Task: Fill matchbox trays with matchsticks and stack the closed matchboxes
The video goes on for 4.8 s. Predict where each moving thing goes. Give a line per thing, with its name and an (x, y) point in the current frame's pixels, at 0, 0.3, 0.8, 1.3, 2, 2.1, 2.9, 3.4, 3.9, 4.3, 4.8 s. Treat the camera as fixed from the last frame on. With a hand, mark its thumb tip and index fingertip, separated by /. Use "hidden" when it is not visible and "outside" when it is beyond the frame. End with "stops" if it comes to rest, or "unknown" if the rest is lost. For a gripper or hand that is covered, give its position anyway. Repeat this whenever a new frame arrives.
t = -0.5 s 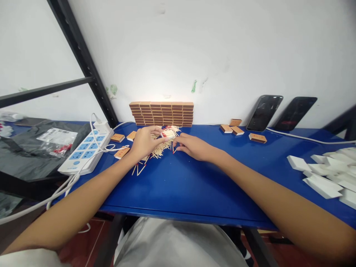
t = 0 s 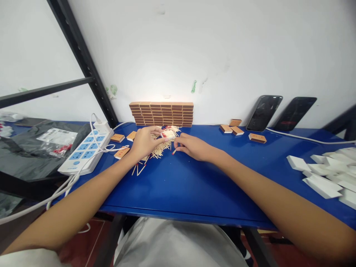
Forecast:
white matchbox tray: (169, 134) (169, 135) (175, 142) (176, 144) (178, 151) stops
orange matchbox sleeve: (226, 129) (226, 129) (226, 129) (226, 129) (226, 129) (226, 129) (226, 129) (223, 128) (211, 138) (194, 144) (192, 144)
left hand: (170, 139)/(164, 135) (171, 141)/(163, 136) (176, 150)/(171, 140) (177, 151)/(173, 141) (177, 158)/(175, 149) (177, 158)/(175, 151) (179, 157)/(176, 149) (177, 152)/(173, 145) (178, 152)/(174, 145) (179, 154)/(176, 146) (179, 158)/(177, 145)
right hand: (178, 149)/(176, 150) (180, 144)/(181, 147) (180, 139)/(180, 140) (177, 143)/(178, 141) (178, 148)/(178, 150) (178, 149)/(178, 148) (240, 126)/(246, 128) (220, 131)/(221, 128) (209, 146)/(211, 142) (194, 153)/(192, 145) (191, 154)/(188, 143)

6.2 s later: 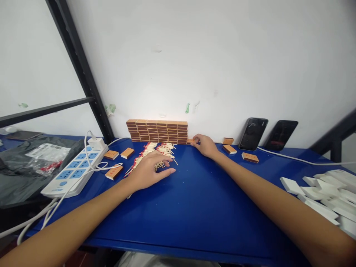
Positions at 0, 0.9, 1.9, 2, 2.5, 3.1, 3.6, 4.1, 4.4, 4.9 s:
orange matchbox sleeve: (230, 149) (229, 150) (178, 168) (179, 169) (180, 168) (192, 160) (196, 160) (200, 160) stops
white matchbox tray: hidden hidden hidden (172, 168) (171, 168) (175, 164) (176, 166) (182, 178) (182, 178) (177, 175)
left hand: (174, 170)/(175, 162) (157, 153)/(157, 150) (176, 174)/(175, 165) (176, 174)/(176, 164) (178, 178)/(178, 162) (175, 171)/(174, 160) (178, 178)/(174, 164) (181, 194)/(178, 181) (179, 187)/(174, 176) (177, 183)/(177, 174)
right hand: (193, 144)/(194, 140) (228, 150)/(232, 149) (186, 171)/(185, 164) (186, 169)/(185, 169) (185, 168)/(184, 160) (196, 159)/(195, 153) (191, 163)/(192, 167) (184, 171)/(183, 170) (179, 184)/(188, 177) (186, 181)/(182, 173)

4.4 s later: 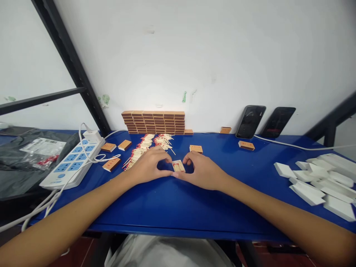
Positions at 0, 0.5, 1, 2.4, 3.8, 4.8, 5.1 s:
white matchbox tray: (179, 167) (174, 164) (172, 161) (155, 136) (172, 163) stops
left hand: (176, 175)/(171, 165) (174, 172)/(174, 163) (171, 166)/(172, 157) (158, 143)/(153, 138) (171, 171)/(170, 161) (172, 172)/(167, 165) (171, 172)/(167, 165)
right hand: (176, 173)/(185, 166) (182, 169)/(179, 162) (174, 157)/(175, 160) (167, 143)/(170, 145) (176, 162)/(174, 165) (172, 150)/(172, 148) (171, 149)/(173, 153)

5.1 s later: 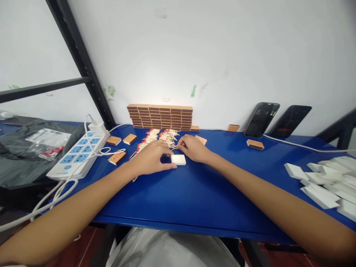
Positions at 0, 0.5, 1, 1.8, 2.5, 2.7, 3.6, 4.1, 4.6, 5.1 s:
white matchbox tray: (178, 159) (176, 156) (176, 157) (167, 139) (174, 151) (172, 146) (161, 133) (174, 151) (175, 150) (162, 132)
left hand: (177, 168)/(173, 160) (176, 163)/(172, 156) (175, 164)/(172, 156) (167, 147)/(161, 140) (174, 158)/(171, 149) (172, 154)/(168, 146) (162, 137)/(157, 133) (174, 157)/(172, 148) (175, 157)/(173, 149) (164, 137)/(157, 134)
right hand: (177, 145)/(179, 149) (184, 151)/(186, 155) (179, 151)/(179, 154) (172, 155)/(173, 155) (178, 148)/(178, 149) (178, 146)/(177, 146) (166, 152)/(170, 155) (179, 148)/(180, 149) (176, 147)/(176, 149) (162, 154)/(166, 154)

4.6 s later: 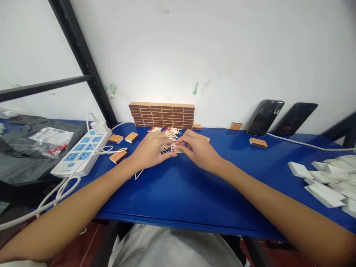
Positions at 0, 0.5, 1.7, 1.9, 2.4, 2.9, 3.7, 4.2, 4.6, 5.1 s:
white matchbox tray: (177, 148) (164, 130) (174, 147) (175, 147) (176, 150) (176, 148) (177, 149) (179, 150) (175, 144) (176, 145)
red-tipped matchstick: hidden hidden (188, 153) (189, 152) (192, 158) (192, 159) (192, 161) (181, 151) hidden hidden
left hand: (177, 155)/(175, 147) (166, 135)/(159, 132) (174, 152)/(171, 146) (175, 154)/(172, 146) (176, 156)/(174, 148) (176, 154)/(171, 147) (176, 155)/(173, 147) (180, 157)/(178, 148) (174, 150)/(170, 144) (175, 151)/(171, 143)
right hand: (178, 146)/(178, 147) (164, 152)/(168, 152) (198, 154)/(196, 158) (200, 152)/(198, 156) (202, 158)/(201, 161) (201, 157)/(200, 159) (199, 161)/(198, 164) (184, 149)/(183, 149) (194, 158)/(196, 159) (189, 151)/(191, 154)

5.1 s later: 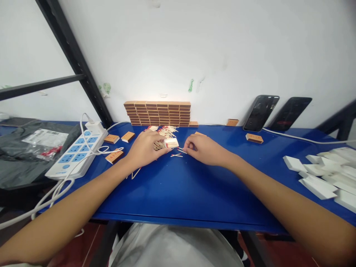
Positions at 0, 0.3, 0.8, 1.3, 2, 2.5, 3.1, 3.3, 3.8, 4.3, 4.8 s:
red-tipped matchstick: (182, 151) (182, 151) (185, 143) hidden hidden hidden hidden hidden hidden hidden hidden
red-tipped matchstick: (179, 156) (179, 156) (179, 156) (179, 156) (179, 155) (180, 155) (180, 160) (180, 160) (180, 160) (179, 161) (177, 148)
red-tipped matchstick: (175, 155) (175, 155) (175, 155) (175, 155) (176, 155) (178, 152) (180, 152) (180, 152) (182, 152) hidden hidden
right hand: (185, 149)/(187, 152) (184, 151)/(186, 152) (188, 143)/(189, 146) (182, 146)/(184, 148) (182, 152)/(182, 153) (181, 158)/(188, 160) (186, 156)/(186, 159) (187, 156)/(186, 159) (188, 152)/(188, 154) (181, 160)/(181, 162) (182, 148)/(176, 148)

